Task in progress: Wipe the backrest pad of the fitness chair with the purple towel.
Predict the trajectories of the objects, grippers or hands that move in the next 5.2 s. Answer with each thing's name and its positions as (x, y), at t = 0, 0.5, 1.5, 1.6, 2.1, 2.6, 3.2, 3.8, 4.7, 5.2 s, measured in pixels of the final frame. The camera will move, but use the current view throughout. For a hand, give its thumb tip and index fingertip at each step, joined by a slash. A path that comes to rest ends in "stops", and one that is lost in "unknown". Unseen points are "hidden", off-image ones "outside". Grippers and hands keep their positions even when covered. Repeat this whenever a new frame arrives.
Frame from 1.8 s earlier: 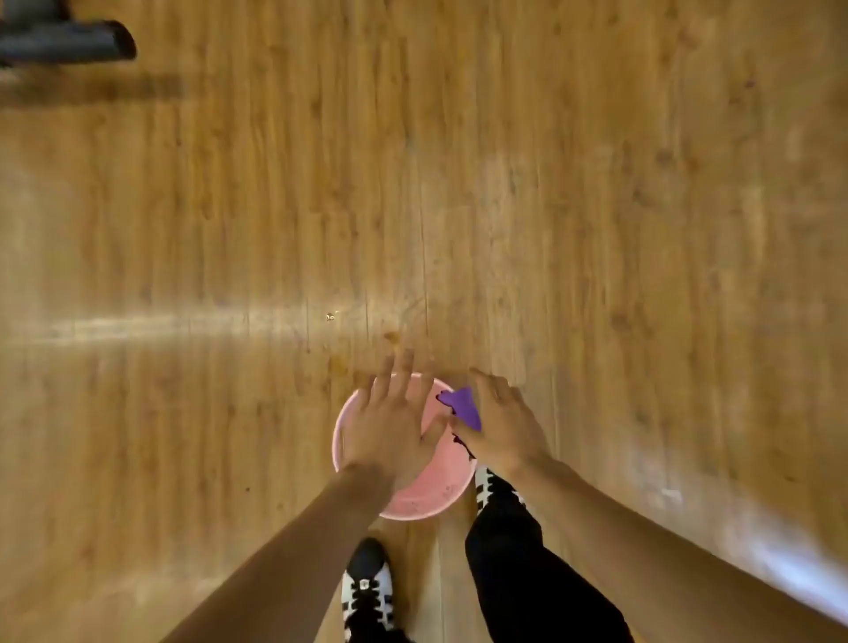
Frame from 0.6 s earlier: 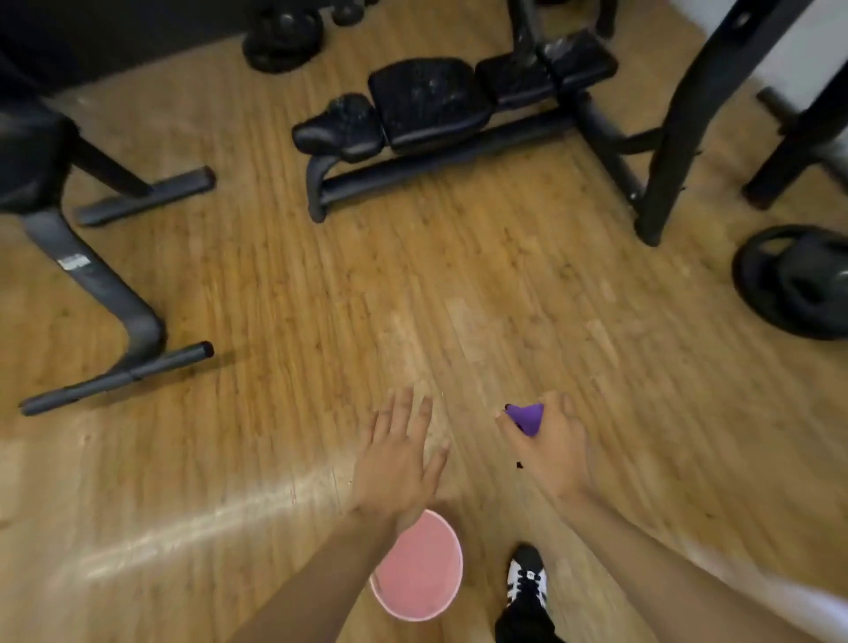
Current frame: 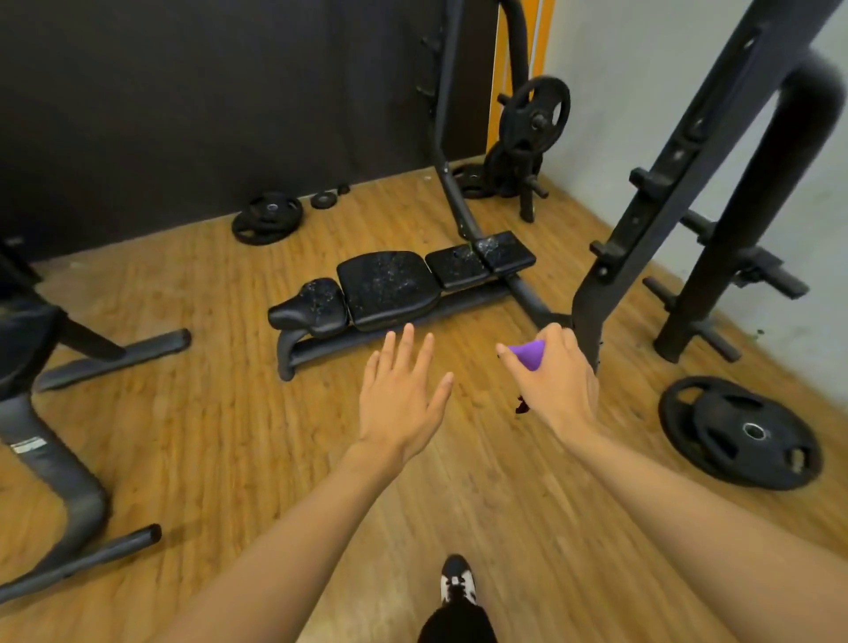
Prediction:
purple towel: (530, 355) (482, 235) (506, 236) (509, 244) (517, 269) (509, 265) (513, 264) (504, 268) (521, 262) (533, 260)
left hand: (449, 368)/(427, 328) (437, 223)/(430, 207) (483, 233)/(485, 227) (487, 245)/(491, 241) (489, 270)/(497, 263) stops
right hand: (502, 343)/(537, 354) (465, 222)/(486, 237) (498, 228)/(507, 236) (502, 238)/(509, 244) (515, 265)/(520, 266) (508, 268)/(519, 267) (510, 261)/(524, 265) (502, 267)/(514, 269) (518, 261)/(530, 261) (530, 258)/(540, 260)

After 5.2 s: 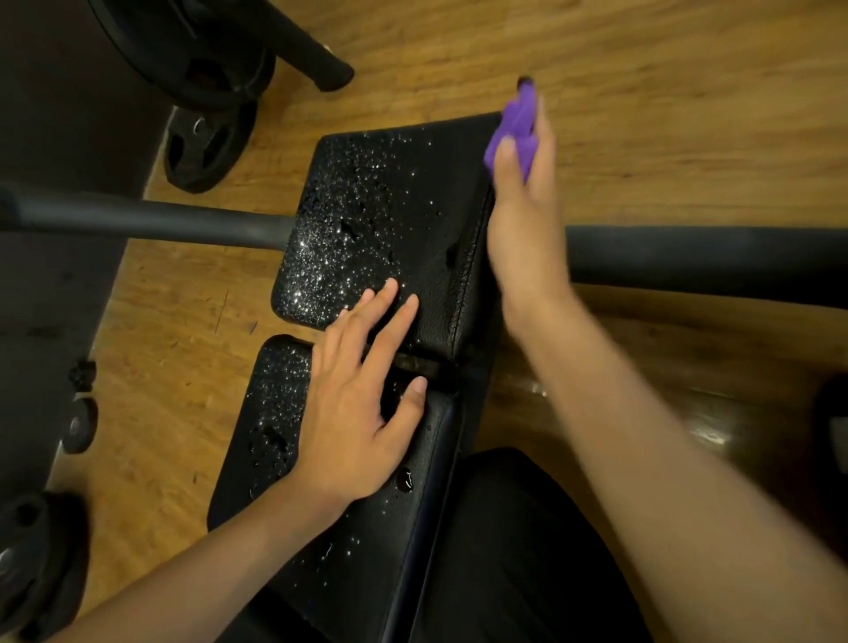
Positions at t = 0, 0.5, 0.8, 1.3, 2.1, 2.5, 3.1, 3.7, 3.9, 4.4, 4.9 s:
purple towel: (515, 133) (505, 114) (462, 293) (462, 315) (505, 116) (488, 223) (496, 188) (495, 132) (480, 219) (485, 184) (501, 148)
right hand: (504, 136)/(533, 96) (494, 125)/(536, 69) (444, 308)/(490, 235) (438, 335)/(496, 264) (501, 117)/(538, 66) (478, 229)/(527, 167) (493, 189)/(525, 132) (490, 133)/(509, 82) (469, 237)/(493, 172) (475, 202)/(507, 135) (488, 166)/(532, 100)

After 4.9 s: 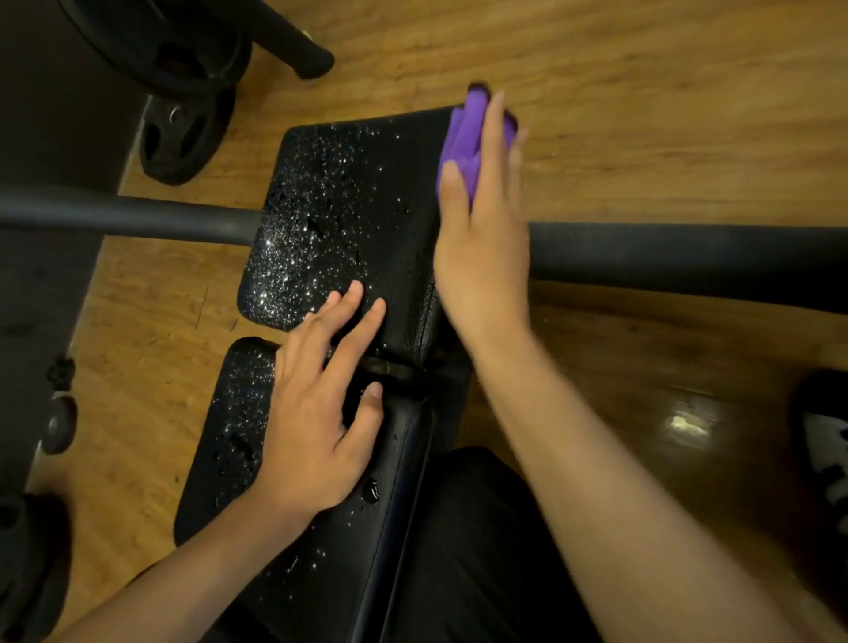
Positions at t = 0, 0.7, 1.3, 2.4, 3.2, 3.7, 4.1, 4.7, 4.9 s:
purple towel: (469, 143) (464, 221) (476, 159) (465, 170) (471, 125) (471, 113) (453, 190) (450, 194) (430, 104)
right hand: (455, 162)/(501, 92) (447, 229)/(491, 172) (462, 169)/(508, 114) (455, 174)/(499, 116) (461, 134)/(501, 73) (457, 111)/(497, 44) (440, 199)/(482, 125) (428, 212)/(463, 133) (422, 124)/(432, 79)

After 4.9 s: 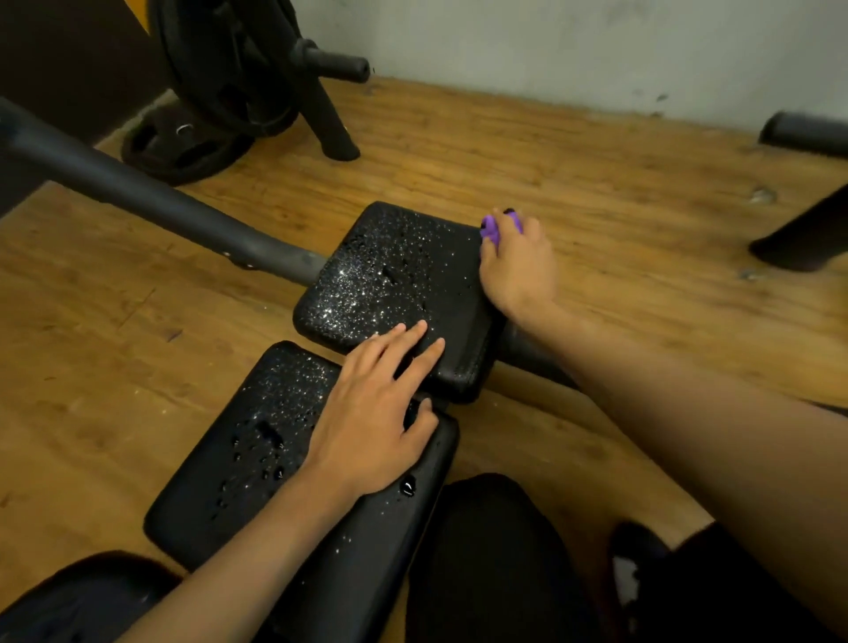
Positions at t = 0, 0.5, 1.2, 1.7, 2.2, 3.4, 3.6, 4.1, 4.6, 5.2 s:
purple towel: (494, 228) (478, 233) (437, 228) (376, 205) (371, 199) (367, 205) (391, 209) (378, 201) (444, 223) (427, 210)
left hand: (426, 399)/(437, 340) (430, 397)/(421, 330) stops
right hand: (488, 237)/(497, 214) (472, 249)/(459, 219) (445, 237)/(422, 207) (380, 214)/(363, 189) (368, 203)/(361, 189) (366, 213)/(352, 194) (401, 218)/(382, 192) (383, 204)/(374, 194) (451, 226)/(447, 215) (429, 211)/(418, 217)

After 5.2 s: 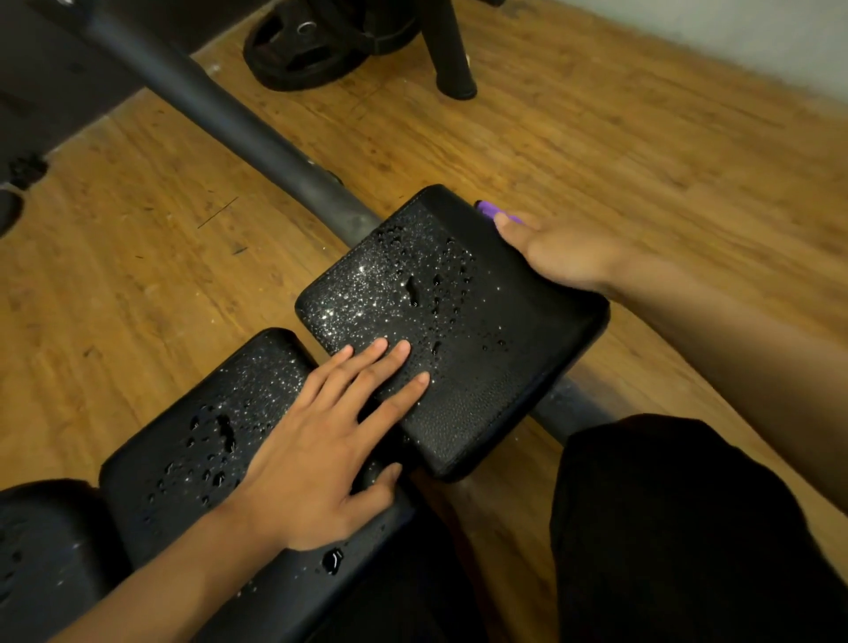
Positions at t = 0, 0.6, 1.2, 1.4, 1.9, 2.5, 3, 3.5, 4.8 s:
purple towel: (494, 212) (438, 186) (425, 183) (472, 207) (449, 196) (527, 278) (404, 194) (527, 281) (405, 202)
left hand: (400, 465)/(422, 371) (400, 462)/(423, 371) (399, 461)/(422, 369) (399, 463)/(423, 369) (394, 460)/(411, 367) (349, 461)/(333, 382) (351, 460)/(317, 384) stops
right hand: (492, 218)/(483, 215) (438, 203)/(429, 161) (422, 196)/(419, 158) (474, 226)/(466, 181) (439, 216)/(428, 176) (517, 318)/(481, 265) (402, 216)/(388, 178) (515, 313)/(502, 238) (402, 215)/(396, 176)

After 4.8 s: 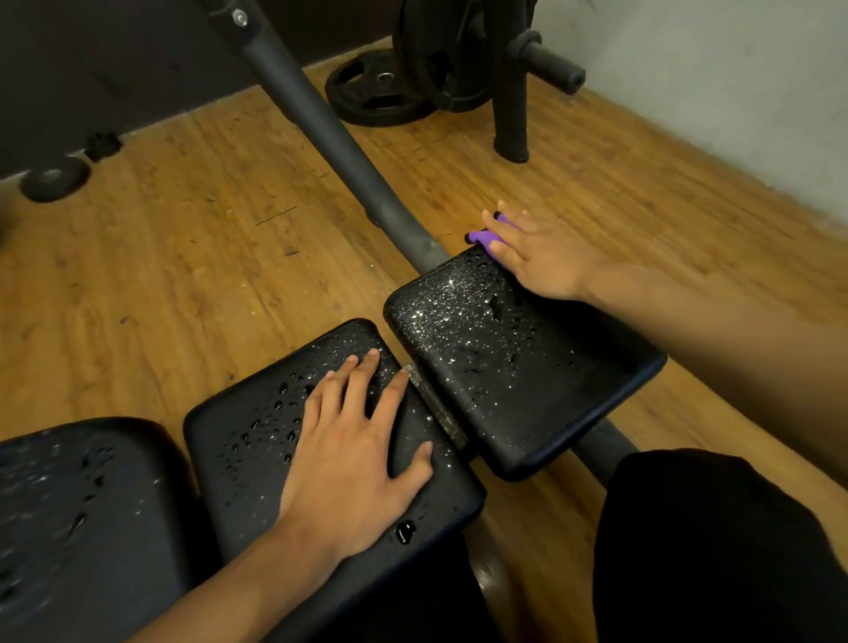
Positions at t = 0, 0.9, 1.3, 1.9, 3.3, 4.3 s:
purple towel: (490, 236) (493, 237) (597, 347) (539, 300) (467, 250) (547, 368)
right hand: (489, 245)/(484, 213) (490, 251)/(483, 212) (606, 367)/(574, 318) (540, 312)/(522, 270) (468, 260)/(457, 227) (557, 387)/(522, 337)

